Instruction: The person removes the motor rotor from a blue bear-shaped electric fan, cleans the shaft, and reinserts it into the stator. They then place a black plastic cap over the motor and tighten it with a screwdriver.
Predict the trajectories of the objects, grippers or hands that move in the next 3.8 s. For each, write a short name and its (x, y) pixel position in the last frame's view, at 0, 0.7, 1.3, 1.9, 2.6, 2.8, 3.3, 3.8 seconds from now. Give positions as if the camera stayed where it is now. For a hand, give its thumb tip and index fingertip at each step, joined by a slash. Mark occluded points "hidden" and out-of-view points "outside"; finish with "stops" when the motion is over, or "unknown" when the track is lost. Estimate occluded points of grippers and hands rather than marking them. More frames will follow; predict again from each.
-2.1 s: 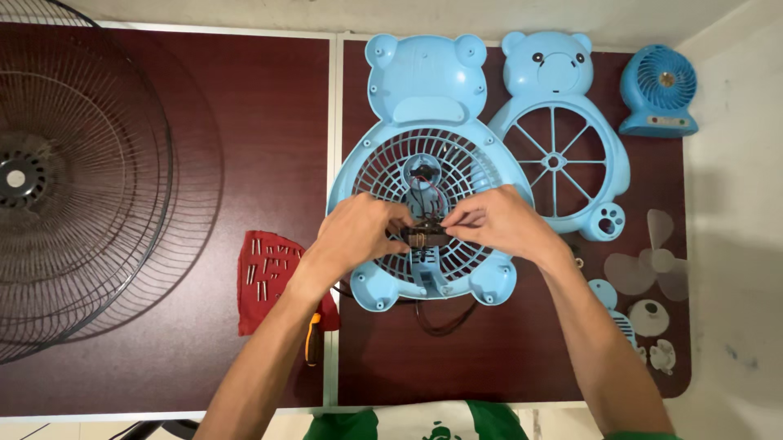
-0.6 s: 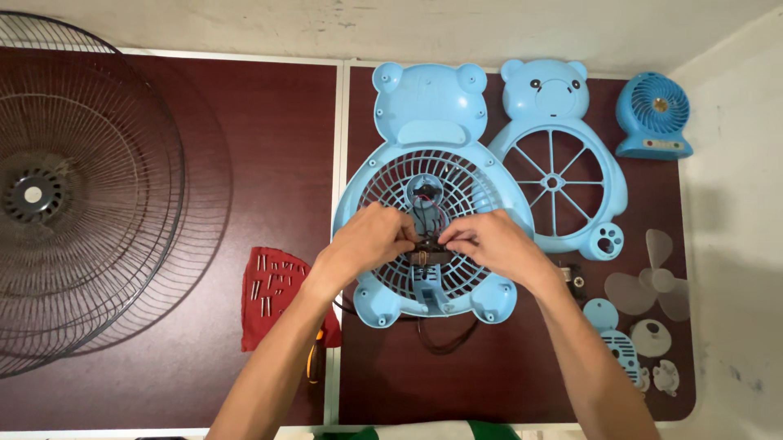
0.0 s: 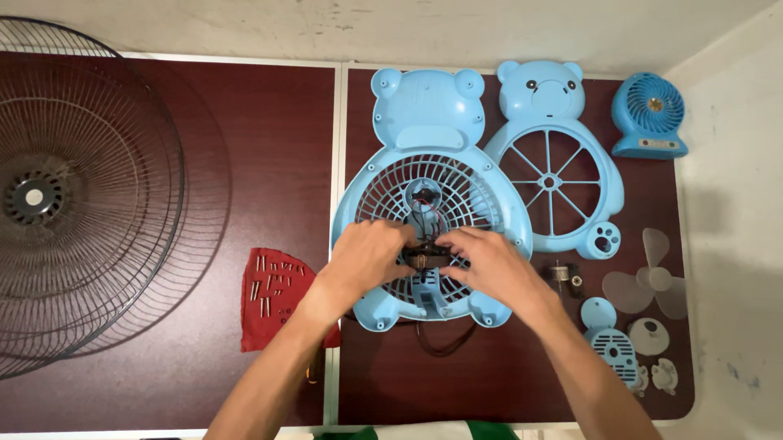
left hand: (407, 273)/(406, 245) (407, 263)/(405, 240) (406, 238)/(400, 228) (405, 233)/(404, 214) (411, 229)/(411, 216) (412, 226)/(404, 223) (413, 227)/(405, 220) (412, 227)/(411, 219)
right hand: (443, 274)/(440, 241) (441, 262)/(439, 231) (444, 238)/(436, 217) (444, 237)/(434, 211) (447, 228)/(439, 211) stops

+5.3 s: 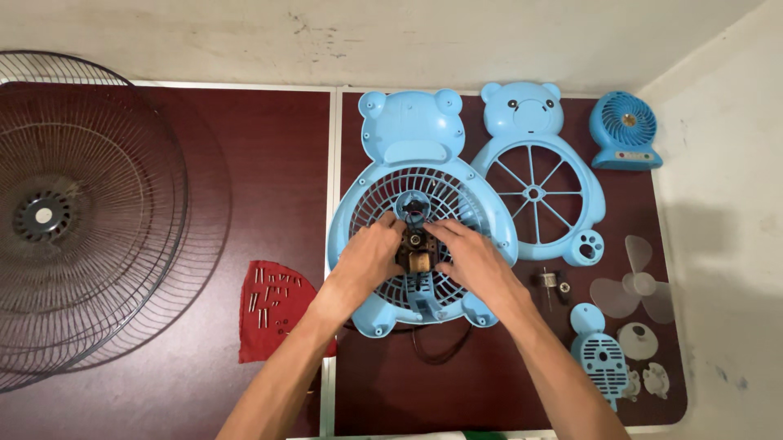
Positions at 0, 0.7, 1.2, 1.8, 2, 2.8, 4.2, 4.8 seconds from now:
left hand: (398, 271)/(400, 234) (401, 273)/(398, 236) (395, 262)/(403, 233) (385, 312)/(398, 305) (364, 321)/(378, 315) (244, 352)/(240, 340) (261, 352)/(255, 339) (262, 345)/(259, 340)
right hand: (439, 270)/(426, 223) (438, 272)/(428, 225) (447, 275)/(438, 230) (463, 311)/(463, 288) (448, 318)/(448, 302) (307, 374)/(298, 363) (269, 335)/(266, 327) (270, 334)/(267, 326)

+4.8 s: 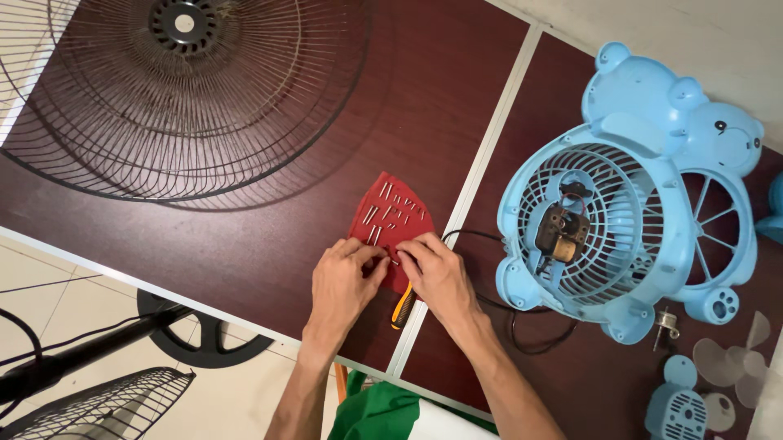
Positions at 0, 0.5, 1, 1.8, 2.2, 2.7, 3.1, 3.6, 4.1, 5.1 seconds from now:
silver motor rotor with shaft: (667, 320) (667, 320) (667, 320) (667, 320) (667, 320) (673, 322) (676, 323) (727, 357) (626, 356) (476, 306)
left hand: (385, 260)/(382, 253) (394, 254)/(392, 248) (531, 313)/(538, 301) (695, 417)/(710, 407) (683, 376)/(699, 358) (701, 341)/(712, 317) (699, 342)/(708, 318) (763, 416)/outside (649, 388)/(663, 363) (406, 287)/(409, 277)
right hand: (400, 254)/(401, 245) (438, 285)/(435, 270) (538, 352)/(541, 336) (714, 397)/(727, 387) (712, 373)/(725, 362) (686, 349)/(699, 344) (687, 347)/(695, 344) (748, 392)/(755, 385) (650, 381)/(654, 369) (496, 326)/(497, 311)

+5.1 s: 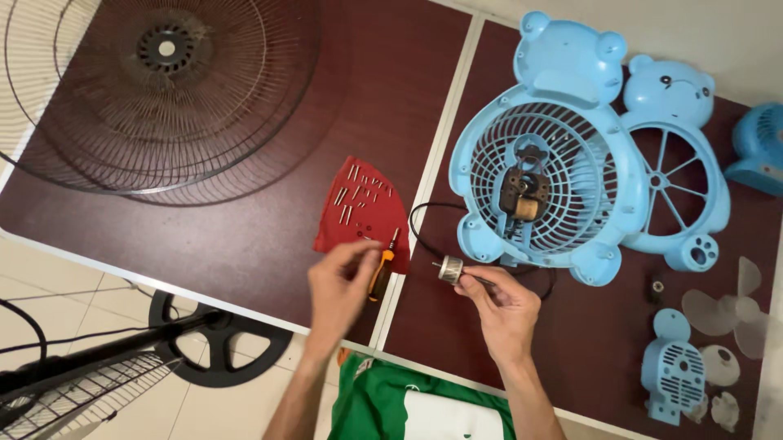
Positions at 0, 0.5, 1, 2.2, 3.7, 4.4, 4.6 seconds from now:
silver motor rotor with shaft: (450, 270) (422, 261) (417, 264) (485, 287) (464, 275) (453, 272) (453, 273)
small dark washer: (368, 229) (368, 229) hidden (454, 277) hidden hidden hidden
left hand: (375, 250)/(378, 242) (345, 234)/(341, 224) (361, 225)/(358, 213) (450, 280)/(455, 268) (372, 227)/(373, 219) (350, 223)/(350, 212) (354, 223)/(352, 215)
right hand: (465, 280)/(465, 266) (436, 272)/(438, 260) (430, 273)/(433, 261) (497, 297)/(498, 286) (478, 284)/(479, 271) (467, 280)/(469, 268) (468, 281)/(469, 270)

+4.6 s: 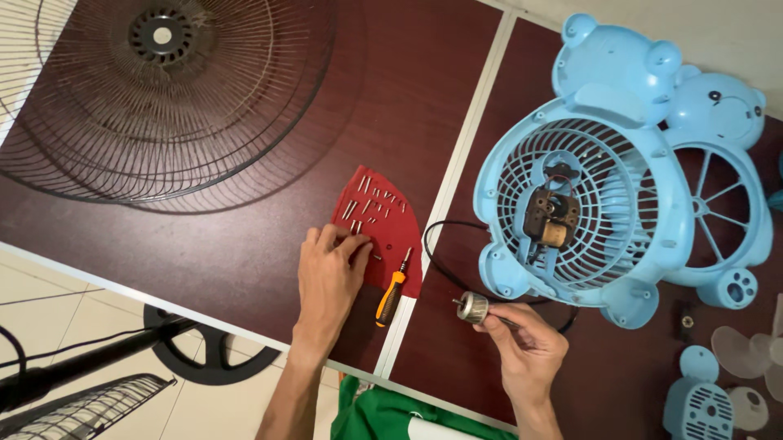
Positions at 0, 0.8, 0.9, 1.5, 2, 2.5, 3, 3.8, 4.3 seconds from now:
silver motor rotor with shaft: (472, 308) (524, 330) (531, 333) (553, 345) (561, 359) (564, 365) (588, 374) (576, 373) (574, 372)
small dark washer: hidden (523, 324) (535, 329) (572, 350) (581, 367) (582, 371) (640, 399) (606, 387) (596, 382)
left hand: (366, 245)/(365, 237) (496, 312)/(502, 306) (505, 320)/(510, 313) (535, 346)/(538, 328) (545, 360)/(547, 342) (550, 365)/(551, 349) (586, 397)/(591, 377) (553, 379)/(558, 359) (549, 376)/(553, 358)
right hand: (488, 318)/(490, 305) (539, 341)/(544, 328) (546, 345)/(552, 332) (560, 352)/(564, 342) (568, 364)/(571, 355) (571, 367)/(578, 359) (578, 368)/(578, 355) (583, 365)/(588, 361) (581, 367)/(591, 363)

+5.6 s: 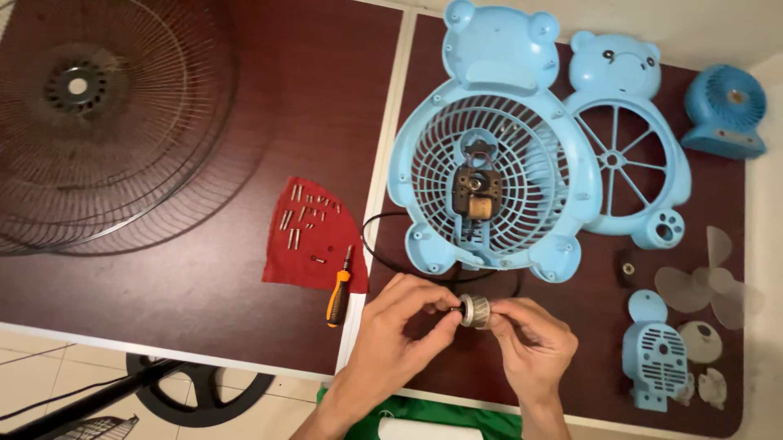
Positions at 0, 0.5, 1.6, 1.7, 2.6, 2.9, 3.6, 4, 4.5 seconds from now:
silver motor rotor with shaft: (475, 310) (450, 299) (469, 308) (478, 312) (495, 316) (493, 319) (489, 321) (495, 317) (488, 314)
small dark washer: (330, 248) hidden (439, 299) (452, 304) (475, 313) (479, 316) (473, 318) (481, 314) (475, 313)
left hand: (458, 319)/(453, 299) (321, 250)/(318, 240) (428, 307)/(428, 295) (445, 309)/(445, 295) (472, 321)/(472, 303) (473, 327)/(474, 306) (469, 326)/(467, 308) (476, 330)/(474, 306) (470, 324)/(467, 302)
right hand: (489, 311)/(493, 302) (465, 302)/(469, 290) (486, 310)/(487, 299) (494, 313)/(496, 302) (508, 316)/(513, 306) (504, 320)/(513, 309) (499, 323)/(509, 313) (506, 318)/(512, 307) (500, 317)/(502, 305)

